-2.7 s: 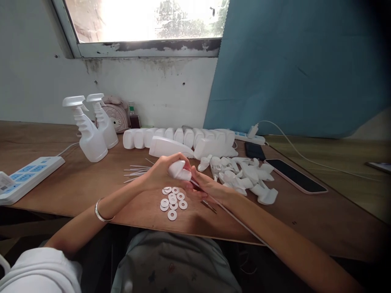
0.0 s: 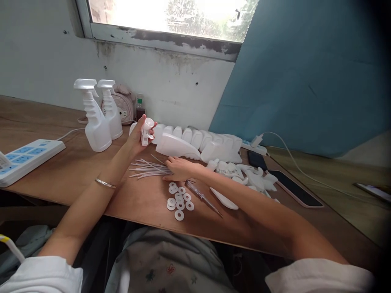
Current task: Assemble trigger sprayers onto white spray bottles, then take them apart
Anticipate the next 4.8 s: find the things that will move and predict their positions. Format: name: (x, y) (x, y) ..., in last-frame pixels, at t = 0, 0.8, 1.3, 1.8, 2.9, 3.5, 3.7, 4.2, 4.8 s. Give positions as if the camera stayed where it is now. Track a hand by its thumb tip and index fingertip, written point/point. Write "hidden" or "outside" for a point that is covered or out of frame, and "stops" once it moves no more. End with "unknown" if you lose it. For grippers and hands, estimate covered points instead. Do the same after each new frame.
white trigger sprayer head: (147, 131) (180, 167) (177, 169) (180, 171) (178, 166) (175, 172) (176, 170) (177, 173) (177, 164)
clear-handled screwdriver: (202, 197) (204, 187) (215, 166) (208, 176) (213, 165) (211, 167) (213, 170) (213, 167) (202, 175)
left hand: (145, 113)/(151, 122) (191, 155)/(186, 162) (187, 159)/(186, 163) (186, 161)/(184, 167) (188, 162)/(183, 163) (185, 169)/(183, 170) (185, 165)/(183, 168) (189, 169)/(183, 172) (186, 163)/(179, 164)
right hand: (164, 178)/(167, 167) (203, 190)/(209, 192) (216, 169)/(223, 164) (201, 179)/(210, 176) (218, 162)/(226, 163) (212, 165)/(222, 165) (209, 170)/(221, 168) (213, 163)/(221, 164) (201, 169)/(208, 168)

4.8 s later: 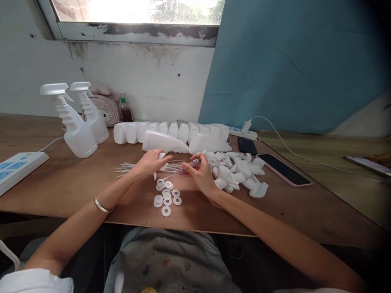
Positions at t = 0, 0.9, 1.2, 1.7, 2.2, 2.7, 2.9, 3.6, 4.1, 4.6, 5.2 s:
white trigger sprayer head: (161, 160) (247, 152) (241, 153) hidden hidden hidden hidden hidden hidden hidden hidden
white trigger sprayer head: (56, 91) (56, 91) (56, 91) (56, 91) (55, 92) (141, 72) (221, 150) (230, 147) (218, 153) (224, 151) (218, 152)
white plastic bottle: (79, 137) (79, 137) (79, 137) (79, 137) (76, 132) (113, 115) (166, 156) (166, 164) (166, 178) (71, 179) (87, 151)
clear-handled screwdriver: (185, 168) (180, 183) (182, 182) (194, 182) (195, 195) stops
thin white dip tube: hidden hidden hidden hidden hidden hidden hidden hidden hidden (175, 152) (170, 164)
left hand: (170, 159)/(163, 161) (247, 157)/(239, 146) (239, 160)/(232, 146) (163, 119)/(160, 111) (95, 136)/(80, 136) (115, 133)/(97, 123) (151, 163)/(157, 154) (139, 166)/(152, 168) (148, 199)/(144, 179) (34, 169)/(38, 174) (91, 163)/(78, 143)
right hand: (183, 163)/(192, 160) (178, 175)/(176, 168) (179, 174)/(177, 168) (182, 166)/(182, 166) (181, 182)/(182, 178) (181, 168)/(183, 162) (199, 151)/(193, 151) (223, 141)/(208, 148) (215, 144)/(199, 154) (224, 143)/(211, 149) (216, 146)/(206, 153)

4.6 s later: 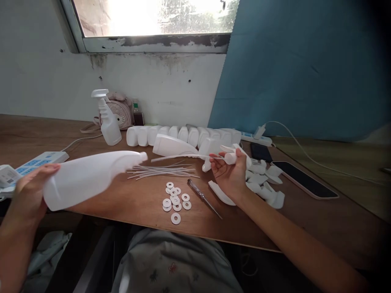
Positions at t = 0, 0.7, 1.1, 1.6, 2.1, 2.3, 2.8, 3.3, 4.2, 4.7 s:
white trigger sprayer head: (236, 156) (229, 157) (227, 159) (225, 159) (206, 155) (197, 169) (184, 172) (182, 173) (142, 143) (156, 151)
white plastic bottle: (89, 177) (102, 152) (118, 140) (128, 135) (123, 135) stops
thin white dip tube: (185, 155) (180, 167) (178, 170) (177, 171) (238, 233) (241, 226) (229, 221) (226, 220) (171, 165) (168, 169)
left hand: (60, 166)/(62, 171) (106, 163)/(95, 145) (123, 147)/(117, 132) (131, 141)/(127, 125) (164, 142)/(161, 125) (201, 189)/(205, 163) (191, 186)/(188, 175) (184, 180)/(186, 177) (132, 126)/(147, 134) (153, 137)/(162, 144)
right hand: (236, 148)/(222, 154) (228, 152)/(217, 158) (224, 154)/(214, 159) (223, 151)/(212, 159) (208, 156)/(203, 169) (201, 174)/(197, 190) (189, 178)/(187, 194) (190, 182)/(194, 205) (199, 160)/(198, 162) (193, 169)/(194, 162)

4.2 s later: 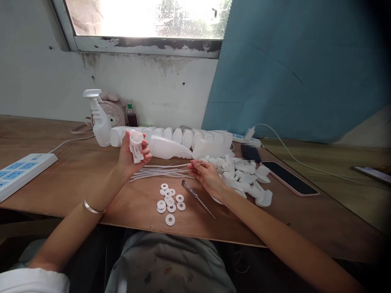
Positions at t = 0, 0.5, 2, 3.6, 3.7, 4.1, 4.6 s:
white trigger sprayer head: (136, 145) (150, 153) hidden (164, 168) (164, 170) (163, 171) (160, 178)
clear-handled screwdriver: (197, 197) (197, 197) (190, 170) (190, 175) (190, 173) (192, 169) (190, 173)
left hand: (126, 127)/(141, 136) (148, 138)/(157, 146) unknown
right hand: (193, 161)/(192, 163) (187, 170)/(188, 163) (200, 178)/(206, 176) (189, 182)/(193, 186) (191, 178)/(198, 181) (193, 174)/(203, 177) (192, 175)/(201, 177)

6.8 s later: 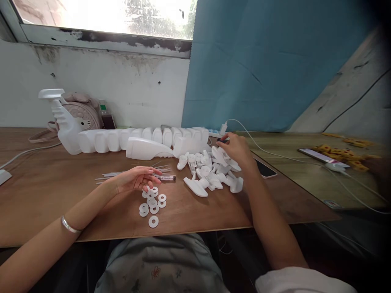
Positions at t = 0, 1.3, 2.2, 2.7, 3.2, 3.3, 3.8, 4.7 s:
white trigger sprayer head: (53, 97) hidden (195, 151) (192, 156) (206, 149) (206, 149) (202, 150) (195, 154)
white plastic bottle: (69, 134) hidden (145, 142) (119, 173) (36, 173) (20, 171) (50, 185) (81, 160)
thin white dip tube: hidden hidden hidden hidden (150, 137) (148, 134) (150, 143) (146, 154)
right hand: (218, 143)/(221, 142) (182, 163)/(181, 165) (187, 147)/(187, 147) (176, 169)/(180, 160) (189, 149)/(195, 146) (189, 147)/(195, 146) (186, 151)/(192, 148) (181, 157)/(186, 154)

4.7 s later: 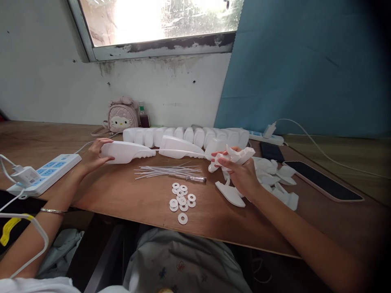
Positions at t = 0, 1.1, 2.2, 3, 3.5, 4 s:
white trigger sprayer head: (238, 156) (232, 160) (213, 171) (203, 174) (209, 168) (196, 156)
white plastic bottle: (125, 152) (134, 150) stops
thin white dip tube: (185, 151) (181, 150) (163, 165) (161, 174) (167, 183) hidden
left hand: (117, 158)/(113, 143) (202, 166)/(207, 158) (199, 178)/(197, 183) (186, 174)/(189, 164) (190, 165)/(194, 158) (201, 160)/(201, 155)
right hand: (218, 158)/(224, 156) (212, 164)/(215, 157) (196, 178)/(206, 173) (198, 182)/(201, 177) (199, 174)/(202, 170) (212, 163)/(197, 166)

